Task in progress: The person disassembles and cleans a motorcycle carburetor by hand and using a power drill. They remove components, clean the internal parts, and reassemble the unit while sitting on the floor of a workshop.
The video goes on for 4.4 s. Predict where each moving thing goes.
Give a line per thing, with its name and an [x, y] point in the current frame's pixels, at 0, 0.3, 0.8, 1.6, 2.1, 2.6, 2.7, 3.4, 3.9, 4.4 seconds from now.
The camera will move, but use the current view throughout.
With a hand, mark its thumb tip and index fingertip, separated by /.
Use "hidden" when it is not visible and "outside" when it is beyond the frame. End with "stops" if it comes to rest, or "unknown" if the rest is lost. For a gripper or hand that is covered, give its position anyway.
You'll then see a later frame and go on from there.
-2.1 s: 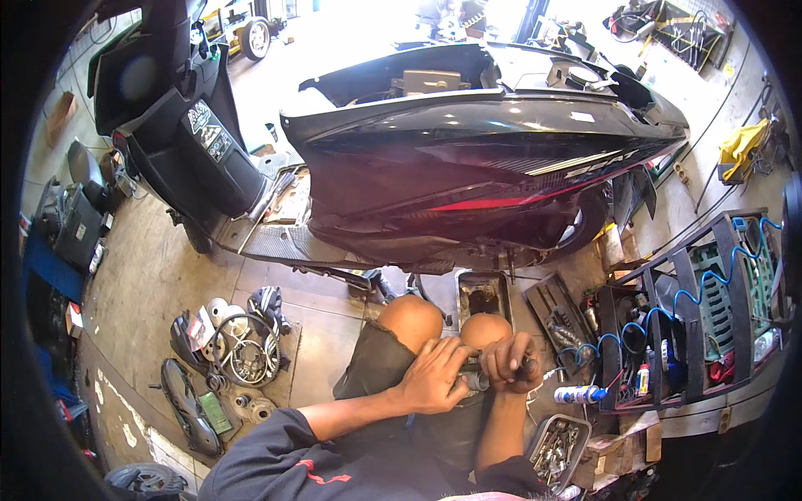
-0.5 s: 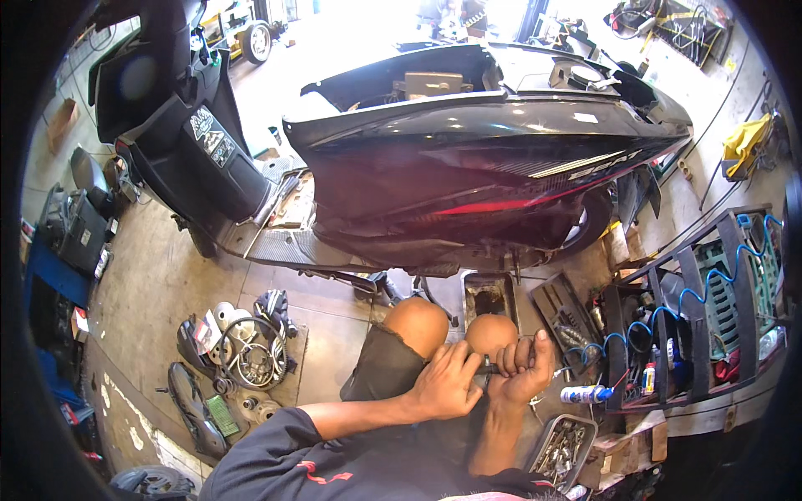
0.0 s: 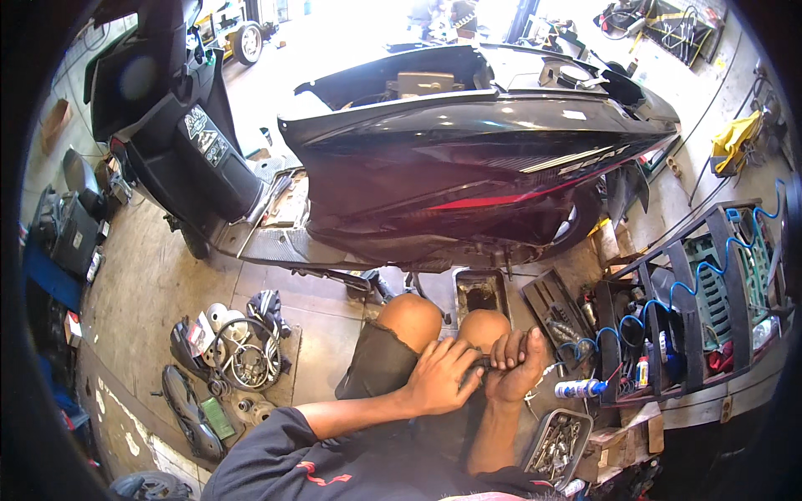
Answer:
silver metal carburetor body: [471, 376] [470, 378] [470, 370] [425, 415] [415, 428] [412, 430] [410, 432] [396, 441] [408, 439] [387, 449]
dark socket extension bit: [487, 363] [492, 353] [495, 343] [456, 363] [455, 375] [443, 383] [442, 386] [413, 400] [431, 402] [391, 410]
left hand: [478, 373]/[475, 355] [478, 363]/[478, 346] [475, 355]/[474, 345] [439, 379]/[449, 384] [427, 404]/[433, 395] [442, 399]/[436, 405] [441, 401]/[428, 406] [408, 431]/[421, 424] [442, 426]/[438, 433] [409, 428]/[410, 435]
right hand: [539, 329]/[524, 355] [522, 322]/[512, 334] [527, 336]/[507, 329] [485, 363]/[486, 351] [463, 381]/[466, 373] [452, 385]/[457, 378] [452, 389]/[458, 380] [434, 410]/[439, 397] [467, 408]/[471, 396] [403, 432]/[409, 397]

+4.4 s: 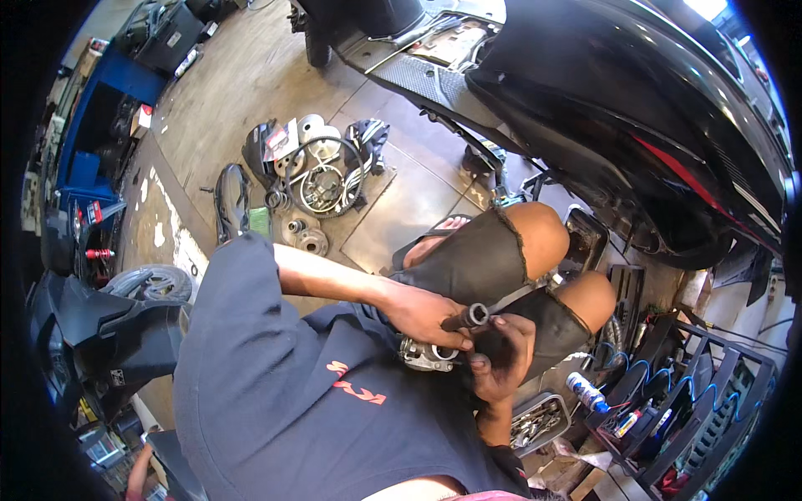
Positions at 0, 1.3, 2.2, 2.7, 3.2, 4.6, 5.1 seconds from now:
silver metal carburetor body: [429, 353] [435, 341] [475, 346] [470, 348] [458, 339] [463, 290] [451, 301]
dark socket extension bit: [465, 318] [472, 334] [499, 346] [498, 342] [486, 315] [479, 286] [465, 291]
green cordless impact wrench: [491, 175] [491, 175] [491, 175] [491, 175] [491, 175] [487, 163] [459, 213]
left hand: [468, 346]/[459, 350] [437, 320]/[459, 320] [521, 283]/[508, 311] [518, 295]/[513, 300] [495, 298]/[498, 308] [472, 296]/[475, 278] [459, 297]/[469, 291]
right hand: [467, 355]/[495, 318] [515, 364]/[529, 346] [504, 347]/[503, 339] [491, 341]/[495, 351] [517, 303]/[491, 322] [495, 183]/[508, 177] [471, 193]/[488, 199]

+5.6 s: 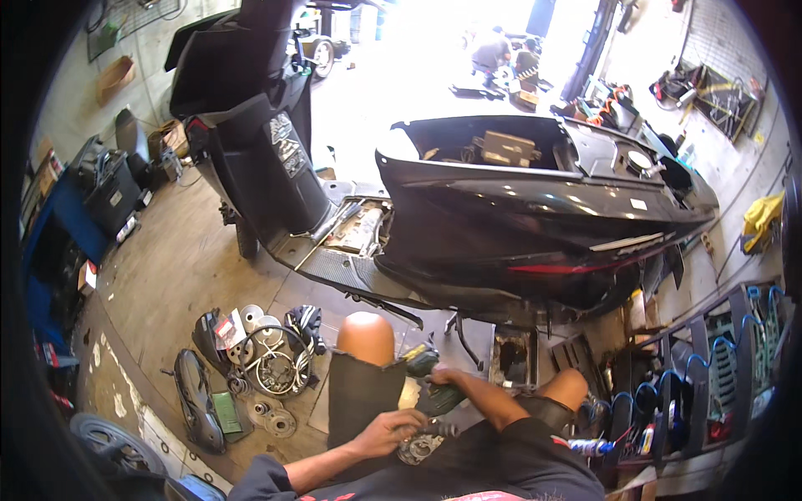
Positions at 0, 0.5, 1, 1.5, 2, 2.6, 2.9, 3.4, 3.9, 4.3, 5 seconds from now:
silver metal carburetor body: [420, 447] [408, 469] [413, 459] [408, 454] [385, 462] stops
dark socket extension bit: [431, 428] [431, 433] [435, 411] [418, 410] [386, 442] [408, 407] [414, 411] [430, 415] [424, 412] [421, 386] [422, 367]
green cordless impact wrench: [434, 386] [452, 438] [458, 434] [436, 440] [430, 429] [489, 402] [492, 404] [494, 416] [488, 424] [512, 412] [506, 399]
left hand: [409, 428]/[415, 428] [416, 435]/[425, 445] [416, 419]/[420, 434] [406, 418]/[412, 418] [373, 447]/[373, 436] [394, 414]/[384, 420] [401, 416]/[387, 420] [427, 414]/[408, 415] [425, 387]/[408, 393] [329, 392]/[330, 375] [373, 469]/[379, 435]
right hand: [412, 383]/[424, 381] [443, 429]/[445, 423] [473, 422]/[439, 416] [448, 446]/[423, 432] [445, 441]/[425, 426] [488, 417]/[479, 399] [491, 417]/[487, 402] [483, 412]/[469, 408] [482, 412]/[456, 419] [490, 425]/[468, 407] [471, 432]/[461, 389]

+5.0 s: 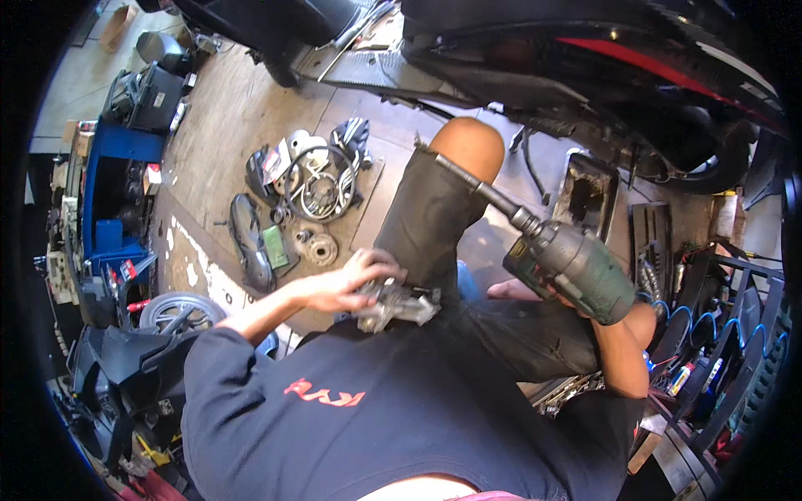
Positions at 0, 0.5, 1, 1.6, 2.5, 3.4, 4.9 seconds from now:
silver metal carburetor body: [396, 304] [386, 291] [370, 121] [403, 111] [403, 109] [390, 116] [363, 130]
dark socket extension bit: [479, 187] [507, 155] [496, 165] [487, 171] [476, 181] [466, 171] [450, 204]
green cordless impact wrench: [574, 268] [584, 243] [579, 259] [569, 271] [551, 278] [536, 277] [519, 298]
left hand: [377, 312]/[400, 268] [360, 302]/[374, 264] [346, 117]/[362, 100] [345, 108]/[380, 103] [410, 131]/[391, 124] [393, 116]/[367, 116] [326, 185]/[343, 155]
right hand: [515, 296]/[523, 231] [552, 277]/[553, 221] [538, 280]/[547, 235] [535, 273]/[545, 246] [539, 266]/[548, 233] [527, 266]/[538, 225] [523, 285]/[522, 249]

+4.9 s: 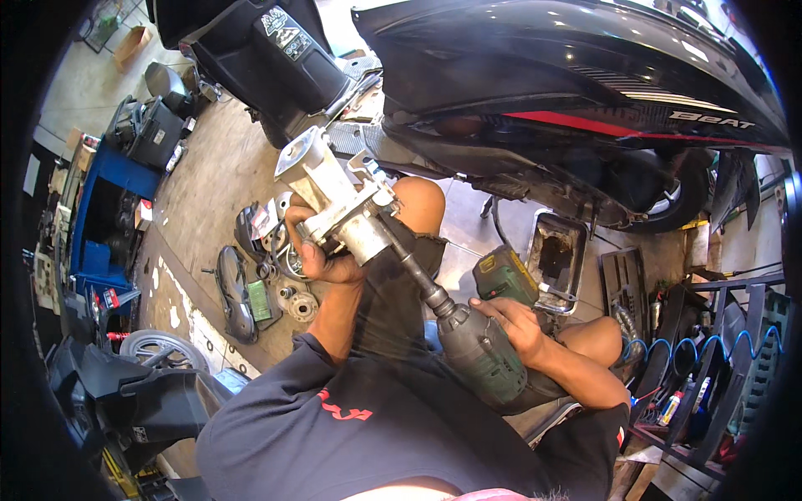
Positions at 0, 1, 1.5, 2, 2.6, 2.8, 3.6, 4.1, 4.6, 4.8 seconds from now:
silver metal carburetor body: [336, 200] [349, 199] [326, 191] [323, 219] [344, 250] [343, 252] [336, 200] [359, 115] [347, 112] [347, 112]
dark socket extension bit: [411, 263] [413, 272] [417, 251] [445, 274] hidden hidden [465, 227] [431, 219] stops
green cordless impact wrench: [482, 346] [467, 331] [466, 326] [456, 314] [476, 311] [476, 312] [455, 297] stops
left hand: [307, 243]/[322, 220] [333, 233]/[330, 222] [286, 206]/[300, 189] [276, 221]/[303, 208] [296, 288]/[331, 260] [287, 273]/[328, 261] [290, 181]/[314, 173] [359, 102]/[349, 99] [366, 91]/[357, 94] [361, 90]/[348, 92]
right hand: [481, 332]/[475, 298] [474, 321]/[460, 289] [478, 314]/[463, 284] [472, 315]/[464, 283] [447, 287]/[451, 277] [444, 296]/[450, 283] [439, 228]/[446, 211] [377, 304]/[378, 271] [399, 360]/[402, 343] [409, 356]/[412, 338]

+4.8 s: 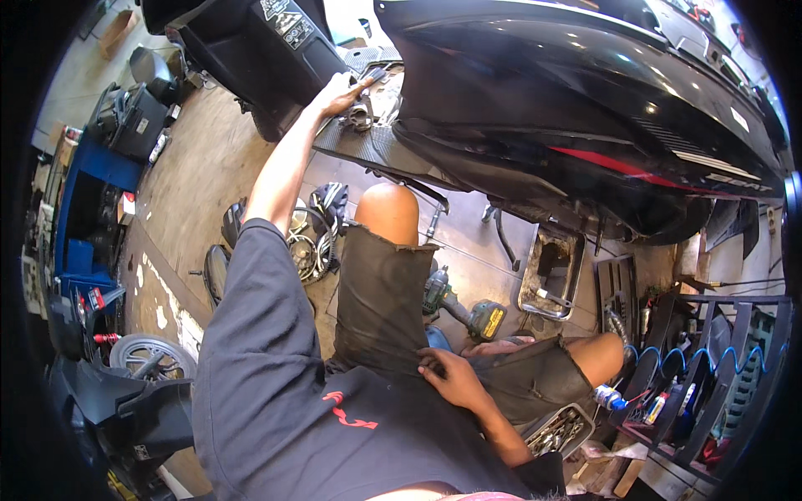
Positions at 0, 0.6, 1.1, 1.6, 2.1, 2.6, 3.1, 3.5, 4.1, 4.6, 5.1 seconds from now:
dark socket extension bit: [434, 223] [434, 223] [434, 223] [434, 223] [434, 223] [434, 223] [434, 223] [434, 223] [436, 220] [369, 249] hidden
green cordless impact wrench: [456, 304] [456, 304] [445, 288] [433, 271] [393, 254] [353, 295] [353, 281] stops
left hand: [369, 85]/[353, 85] [383, 270]/[380, 263] [433, 300]/[437, 293] [450, 285]/[454, 278] [391, 270]/[378, 256] [358, 312]/[344, 299] [357, 302]/[351, 286] [420, 259]/[412, 246] [435, 242]/[437, 237] [371, 263]/[363, 258] [334, 307]/[328, 304]
right hand: [421, 370]/[422, 352] [424, 362]/[426, 352] [441, 369]/[445, 367] [445, 366]/[451, 366] [437, 360]/[448, 348] [425, 352]/[433, 345] [427, 352]/[436, 349] [432, 362]/[441, 361] [440, 372]/[451, 361] [430, 359]/[441, 348] [407, 348]/[419, 338]

